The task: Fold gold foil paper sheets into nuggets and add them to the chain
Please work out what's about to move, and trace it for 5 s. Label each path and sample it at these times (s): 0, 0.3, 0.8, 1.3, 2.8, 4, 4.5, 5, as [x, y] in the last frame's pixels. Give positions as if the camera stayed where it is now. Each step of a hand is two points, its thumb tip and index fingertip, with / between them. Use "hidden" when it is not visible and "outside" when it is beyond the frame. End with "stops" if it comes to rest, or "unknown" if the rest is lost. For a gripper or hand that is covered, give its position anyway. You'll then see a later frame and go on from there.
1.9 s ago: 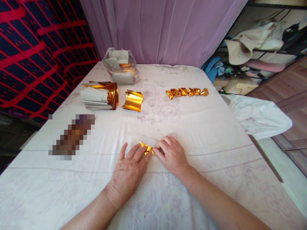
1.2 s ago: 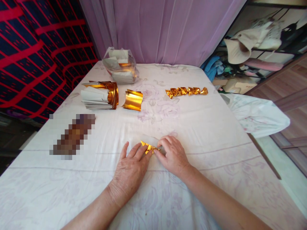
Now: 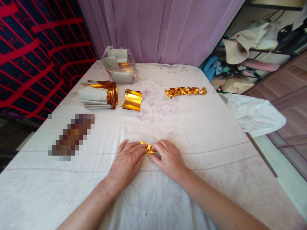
left hand: [142, 156]/[149, 152] [139, 151]/[147, 148] [140, 151]/[146, 145] [144, 151]/[147, 148] [143, 149]/[142, 149] [139, 148]/[148, 144] stops
right hand: [151, 152]/[152, 152] [151, 152]/[152, 152] [148, 154]/[152, 151] [154, 156]/[150, 150] [154, 145]/[156, 148] [148, 144]/[155, 145] [154, 145]/[149, 142] [160, 151]/[153, 148]

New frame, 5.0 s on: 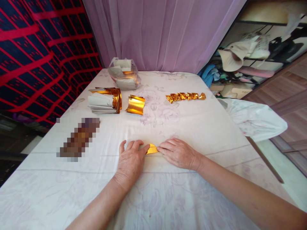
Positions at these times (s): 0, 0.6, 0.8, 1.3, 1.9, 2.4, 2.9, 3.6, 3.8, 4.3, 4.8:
gold foil paper sheet: [152, 149] [152, 149] [152, 150] [153, 152] [155, 152] [158, 151] [160, 151] [157, 152] stops
left hand: [142, 152]/[150, 147] [140, 151]/[150, 147] [139, 151]/[149, 147] [128, 157]/[142, 153] [144, 159]/[147, 157] [152, 152]/[153, 148] [154, 153]/[158, 152] [151, 154]/[155, 154] [150, 157]/[156, 156] [153, 168]/[159, 161] [156, 172]/[160, 164]
right hand: [163, 153]/[156, 150] [166, 160]/[159, 154] [167, 160]/[161, 154] [167, 158]/[162, 155] [168, 158]/[163, 155] [171, 160]/[166, 159] [172, 152]/[164, 149] [164, 160]/[161, 161] [163, 160]/[161, 161] [166, 157]/[163, 157] [164, 158]/[163, 159]

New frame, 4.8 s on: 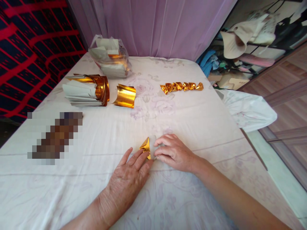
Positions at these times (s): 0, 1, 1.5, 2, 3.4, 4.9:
left hand: [148, 170]/[151, 161] [149, 172]/[152, 161] [148, 172]/[152, 160] [149, 172]/[153, 160] [148, 171]/[153, 160] [142, 162]/[145, 159]
right hand: [157, 155]/[155, 156] [153, 156]/[154, 158] [154, 151]/[155, 153] [154, 151]/[156, 153] [153, 153]/[155, 153] [163, 147]/[152, 142]

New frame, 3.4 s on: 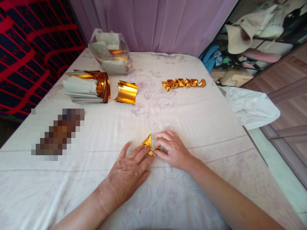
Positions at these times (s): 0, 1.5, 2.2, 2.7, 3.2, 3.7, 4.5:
left hand: [150, 167]/[155, 156] [143, 158]/[146, 155] [145, 156]/[143, 143] [143, 155]/[143, 148] [144, 154]/[142, 149] [146, 151]/[145, 147] [146, 150]/[144, 146]
right hand: [154, 150]/[157, 150] [165, 144]/[154, 139] [157, 153]/[149, 152] [151, 156]/[148, 153] [150, 155]/[148, 154] [150, 150]/[149, 150] [155, 148]/[149, 150]

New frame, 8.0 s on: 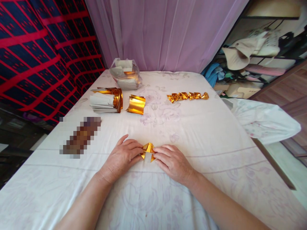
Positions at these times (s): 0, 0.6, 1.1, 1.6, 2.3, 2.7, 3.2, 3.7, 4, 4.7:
left hand: [143, 155]/[145, 154] [144, 154]/[146, 152] [144, 151]/[142, 153] [143, 150]/[142, 152] [143, 149]/[142, 148] [145, 152]/[145, 149] [144, 148]/[144, 146] [147, 149]/[148, 151] [150, 153]/[150, 157] [148, 153]/[145, 159]
right hand: [156, 159]/[152, 158] [158, 156]/[154, 158] [158, 150]/[156, 153] [156, 151]/[156, 154] [156, 149]/[157, 150] [157, 152]/[153, 150] [156, 151]/[153, 147] [159, 149]/[156, 151] [153, 155]/[154, 160] [159, 151]/[157, 156]

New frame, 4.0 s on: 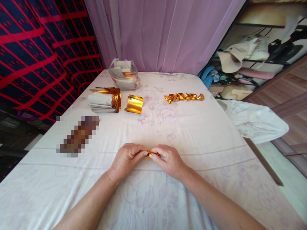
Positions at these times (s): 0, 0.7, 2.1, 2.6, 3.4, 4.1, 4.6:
gold foil paper sheet: [149, 154] [148, 149] stops
left hand: [147, 151]/[147, 155] [145, 152]/[142, 157] [143, 148]/[144, 148] [142, 150]/[145, 145] [139, 146]/[143, 146] [141, 149]/[141, 152] [140, 149]/[140, 151]
right hand: [151, 153]/[151, 158] [156, 150]/[155, 154] [156, 149]/[152, 149] [156, 148]/[152, 148] [153, 147]/[151, 148] [152, 147]/[153, 153] [153, 147]/[154, 155]

